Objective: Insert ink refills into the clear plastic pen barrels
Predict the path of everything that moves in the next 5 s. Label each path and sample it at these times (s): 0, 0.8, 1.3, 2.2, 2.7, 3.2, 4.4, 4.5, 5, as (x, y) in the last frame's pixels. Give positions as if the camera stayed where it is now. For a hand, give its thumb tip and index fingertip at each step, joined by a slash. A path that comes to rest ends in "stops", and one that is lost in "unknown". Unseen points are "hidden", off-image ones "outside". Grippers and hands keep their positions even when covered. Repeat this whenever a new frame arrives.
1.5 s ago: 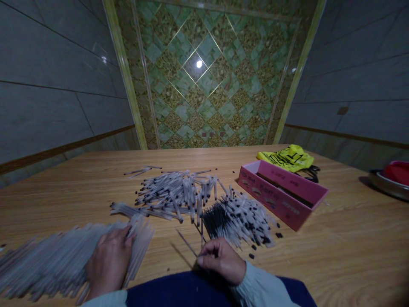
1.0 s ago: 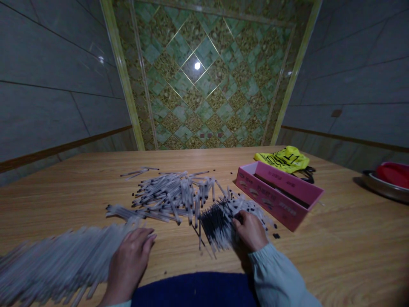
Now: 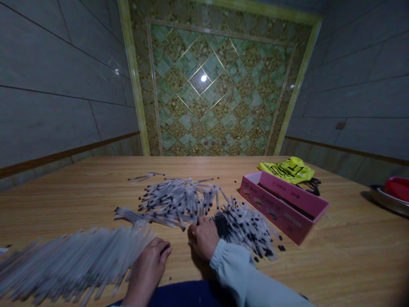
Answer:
clear pen with black tip: (195, 220) (180, 246) (181, 248) (178, 251) (177, 251) (178, 251) (174, 247) stops
left hand: (168, 247)/(172, 249) (183, 249)/(185, 239) (186, 250)/(183, 245) (185, 249)/(180, 248) (186, 248)/(180, 248) (186, 249)/(180, 248) (178, 246)/(174, 246) stops
right hand: (191, 240)/(193, 233) (199, 271)/(194, 266) (208, 251)/(203, 273) (202, 269)/(201, 268) (200, 268)/(202, 268) (201, 267)/(203, 270) (233, 235)/(204, 252) (233, 235)/(207, 254) (233, 237)/(218, 261)

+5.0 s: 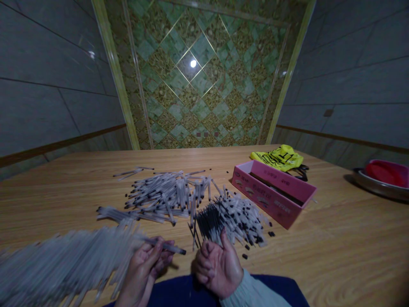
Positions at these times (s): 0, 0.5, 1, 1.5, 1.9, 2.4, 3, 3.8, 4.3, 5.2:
clear pen with black tip: (164, 246) (164, 246) (167, 248) (167, 249) (166, 247) (167, 247) (163, 248) (166, 250) (138, 242) (151, 241)
left hand: (166, 244)/(164, 241) (168, 243)/(165, 242) (172, 245)/(170, 244) (173, 246)/(170, 245) (173, 244)/(170, 244) (173, 244)/(170, 246) (168, 240)/(165, 249) (171, 242)/(169, 250) (138, 237)/(139, 237) (154, 238)/(155, 240)
right hand: (224, 228)/(208, 255) (225, 227)/(213, 254) (201, 243)/(193, 273) (191, 262)/(195, 264) (190, 260)/(194, 260) (190, 258)/(192, 266) (190, 265)/(195, 261) (191, 263)/(190, 267) (209, 250)/(209, 255) (231, 214)/(230, 215)

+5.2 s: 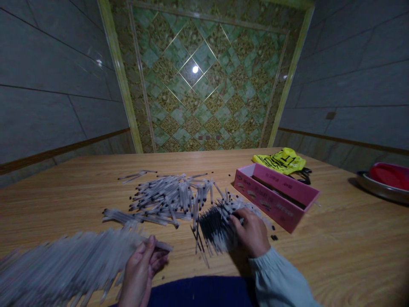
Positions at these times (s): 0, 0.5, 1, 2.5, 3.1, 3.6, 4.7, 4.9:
clear pen with black tip: (155, 244) (158, 240) (181, 256) (182, 259) (234, 211) hidden hidden hidden
clear plastic pen barrel: hidden hidden hidden hidden (144, 251) (123, 240) hidden hidden
left hand: (158, 240)/(159, 243) (165, 245)/(168, 233) (175, 262)/(188, 249) (178, 261)/(183, 265) (148, 236)/(145, 225) (123, 243)/(127, 234) (160, 243)/(163, 241) (160, 243)/(165, 241)
right hand: (233, 217)/(232, 219) (218, 225)/(216, 223) (197, 247)/(200, 270) (194, 256)/(198, 273) (232, 213)/(229, 208) (239, 213)/(239, 206) (169, 243)/(175, 231) (173, 235)/(175, 228)

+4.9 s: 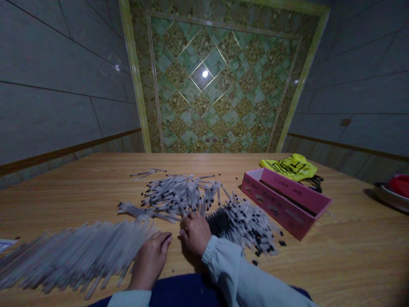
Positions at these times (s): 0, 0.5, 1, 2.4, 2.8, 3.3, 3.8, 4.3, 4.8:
clear pen with black tip: (184, 215) (181, 230) (183, 226) (178, 231) stops
left hand: (170, 238)/(174, 236) (179, 231)/(180, 223) (181, 224)/(182, 222) (182, 229)/(179, 229) (182, 231)/(180, 231) (181, 231)/(178, 231) (182, 230)/(179, 231) (176, 228)/(173, 230) (179, 229)/(177, 230)
right hand: (182, 231)/(184, 225) (196, 248)/(193, 236) (205, 230)/(201, 238) (198, 238)/(199, 235) (199, 239)/(200, 235) (201, 235)/(199, 240) (198, 237)/(200, 236) (214, 224)/(213, 223) (218, 223)/(217, 221)

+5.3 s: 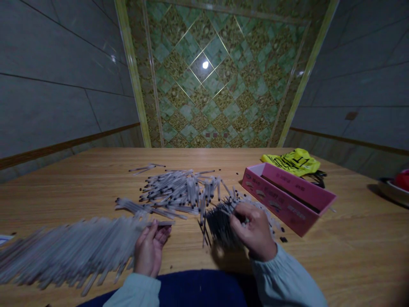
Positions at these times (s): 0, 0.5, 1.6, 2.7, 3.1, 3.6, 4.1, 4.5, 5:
clear pen with black tip: (158, 224) (167, 224) (191, 241) (192, 243) (249, 204) (244, 203) hidden hidden hidden
clear pen with black tip: hidden hidden hidden hidden hidden hidden (188, 210) (182, 219) (180, 233)
left hand: (161, 221)/(161, 223) (170, 222)/(171, 214) (190, 243)/(194, 242) (185, 243)/(190, 248) (163, 221)/(168, 214) (131, 228)/(132, 224) (155, 225)/(157, 223) (183, 229)/(186, 229) (184, 231)/(185, 230)
right hand: (231, 217)/(232, 226) (227, 232)/(233, 235) (202, 235)/(204, 253) (203, 237)/(207, 250) (245, 204)/(244, 202) (241, 206)/(238, 202) (181, 230)/(183, 227) (196, 223)/(194, 223) (199, 240)/(193, 252)

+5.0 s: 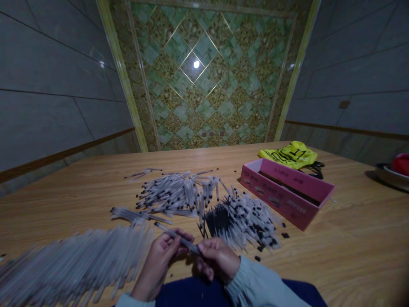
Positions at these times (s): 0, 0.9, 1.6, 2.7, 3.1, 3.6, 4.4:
left hand: (182, 236)/(184, 235) (181, 236)/(182, 236) (184, 239)/(184, 241) (174, 241)/(181, 233) stops
right hand: (198, 245)/(194, 257) (192, 257)/(195, 262) (191, 250)/(191, 268) (216, 219)/(214, 219) (202, 238)/(201, 241) (203, 240)/(203, 238) (201, 243)/(201, 233)

